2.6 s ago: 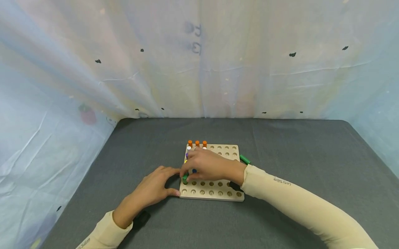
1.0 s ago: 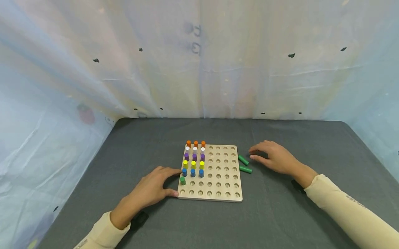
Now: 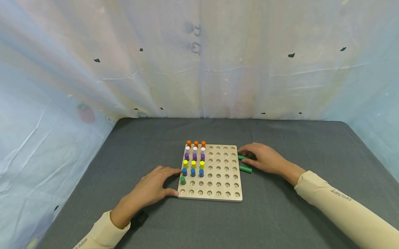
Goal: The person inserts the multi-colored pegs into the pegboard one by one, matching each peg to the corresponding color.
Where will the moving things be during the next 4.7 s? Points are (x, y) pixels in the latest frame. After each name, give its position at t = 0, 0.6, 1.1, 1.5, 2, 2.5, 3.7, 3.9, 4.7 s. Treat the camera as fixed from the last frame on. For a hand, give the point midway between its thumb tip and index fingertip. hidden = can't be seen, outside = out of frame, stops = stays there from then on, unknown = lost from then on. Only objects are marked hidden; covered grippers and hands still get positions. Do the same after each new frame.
green peg: (243, 158) (241, 152) (241, 153) (240, 151) (223, 159) (200, 180) (192, 181) stops
right hand: (238, 158) (238, 153) (238, 154) (238, 152) (220, 159) (195, 180) (189, 182) (196, 181) (240, 170)

